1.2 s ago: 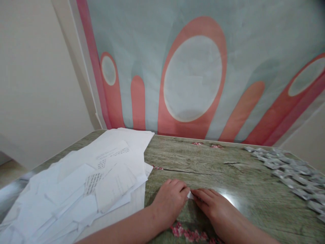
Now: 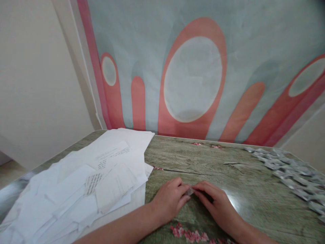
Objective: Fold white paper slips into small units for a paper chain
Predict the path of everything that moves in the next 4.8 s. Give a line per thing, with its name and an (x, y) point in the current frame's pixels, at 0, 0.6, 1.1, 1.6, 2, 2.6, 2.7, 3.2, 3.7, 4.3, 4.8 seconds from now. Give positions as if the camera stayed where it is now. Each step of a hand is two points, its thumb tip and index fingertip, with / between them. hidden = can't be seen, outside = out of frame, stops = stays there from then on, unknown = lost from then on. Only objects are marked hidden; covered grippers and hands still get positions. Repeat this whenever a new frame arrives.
left hand: (188, 199)/(191, 194) (193, 198)/(194, 191) (194, 198)/(194, 190) (189, 196)/(197, 190) (189, 195)/(194, 190) (189, 199)/(191, 196) (189, 201)/(191, 197) (192, 209)/(193, 197) (191, 204)/(193, 198) (192, 208)/(192, 200) (194, 211)/(194, 198)
right hand: (197, 193)/(190, 191) (194, 195)/(191, 190) (195, 194)/(192, 194) (197, 193)/(189, 190) (198, 195)/(188, 192) (196, 200)/(190, 198) (197, 200)/(190, 198) (198, 198)/(188, 192) (203, 198)/(189, 192) (199, 197)/(188, 195) (198, 197)/(190, 198)

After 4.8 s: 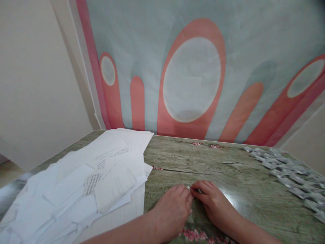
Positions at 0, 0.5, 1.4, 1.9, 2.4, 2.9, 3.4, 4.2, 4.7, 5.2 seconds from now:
left hand: (193, 210)/(193, 197) (196, 218)/(195, 204) (189, 197)/(190, 198) (187, 192)/(187, 193) (187, 190)/(185, 191) (187, 191)/(189, 186) (189, 193)/(193, 190) (192, 202)/(193, 188) (191, 202)/(192, 187) (193, 204)/(191, 189)
right hand: (197, 196)/(189, 197) (199, 199)/(188, 195) (195, 196)/(190, 196) (195, 192)/(192, 196) (194, 191)/(194, 195) (194, 191)/(195, 194) (194, 191)/(195, 194) (200, 199)/(189, 193) (199, 199)/(191, 196) (198, 197)/(191, 196)

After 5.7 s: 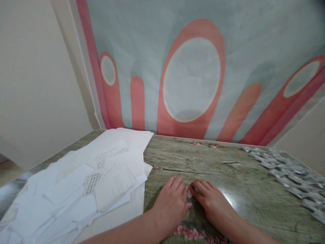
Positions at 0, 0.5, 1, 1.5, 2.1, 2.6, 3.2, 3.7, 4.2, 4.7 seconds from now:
small folded white paper slip: (189, 192) (187, 193) (188, 193) (189, 192) (189, 192) (188, 190) (188, 191) (189, 189) (192, 199) (190, 194)
left hand: (193, 206)/(188, 189) (191, 203)/(187, 191) (190, 202)/(186, 190) (190, 201)/(188, 190) (186, 196)/(188, 195) (184, 192)/(188, 194) (186, 189)/(186, 191) (188, 190)/(187, 181) (191, 198)/(192, 183) (195, 206)/(191, 188)
right hand: (196, 198)/(189, 190) (196, 202)/(188, 192) (198, 199)/(192, 196) (200, 199)/(194, 199) (199, 197)/(190, 195) (195, 195)/(189, 191) (196, 193)/(195, 197) (195, 194)/(197, 199) (200, 196)/(189, 194) (196, 199)/(192, 197)

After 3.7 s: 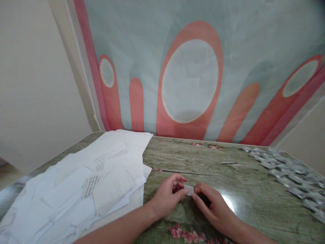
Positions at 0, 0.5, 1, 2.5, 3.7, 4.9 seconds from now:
small folded white paper slip: (189, 190) (192, 201) (189, 196) stops
left hand: (188, 192)/(186, 183) (191, 200)/(192, 185) (195, 208)/(191, 190) (187, 197)/(186, 197) (187, 198)/(187, 189) (188, 199)/(186, 200)
right hand: (195, 196)/(196, 201) (200, 198)/(189, 196) (196, 201)/(192, 199) (193, 195)/(192, 199) (191, 192)/(193, 196) (192, 193)/(193, 195)

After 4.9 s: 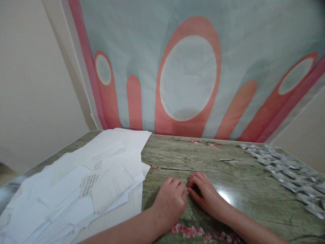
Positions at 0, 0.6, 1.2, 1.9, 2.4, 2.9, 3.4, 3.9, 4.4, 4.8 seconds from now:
left hand: (186, 196)/(185, 197) (186, 206)/(184, 203) (185, 206)/(184, 203) (184, 198)/(183, 200) (184, 198)/(185, 199) (180, 201)/(183, 199) (184, 195)/(184, 194) (184, 194)/(185, 195) (185, 193)/(183, 196) (186, 192)/(185, 195)
right hand: (190, 189)/(191, 191) (195, 191)/(188, 191) (196, 201)/(189, 198) (198, 202)/(190, 200) (197, 197)/(186, 192) (190, 193)/(185, 191) (191, 196)/(187, 193) (191, 193)/(189, 198) (191, 190)/(189, 195) (191, 188)/(193, 195)

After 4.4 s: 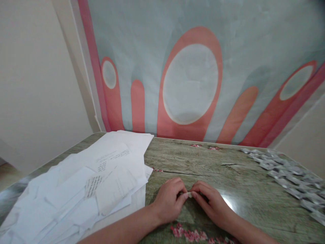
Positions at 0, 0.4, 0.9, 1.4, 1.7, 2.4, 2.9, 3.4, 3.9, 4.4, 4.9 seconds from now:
small folded white paper slip: (189, 195) (191, 195) (192, 192) (191, 196) (192, 194) (192, 193) (192, 190) (192, 195) (190, 188) (191, 191) (190, 191)
left hand: (188, 196)/(186, 199) (189, 195)/(187, 199) (191, 195)/(188, 198) (191, 195)/(188, 199) (190, 195)/(189, 197) (191, 199)/(192, 190) (191, 192)/(191, 193) (192, 196)/(190, 198) (186, 186)/(187, 189) (187, 188)/(186, 188) (188, 189)/(188, 190)
right hand: (194, 193)/(192, 198) (194, 192)/(196, 199) (193, 195)/(194, 201) (193, 191)/(196, 200) (194, 189)/(197, 198) (195, 188)/(200, 199) (196, 189)/(195, 196) (196, 196)/(195, 200) (196, 191)/(195, 193) (197, 190)/(193, 189) (197, 192)/(193, 193)

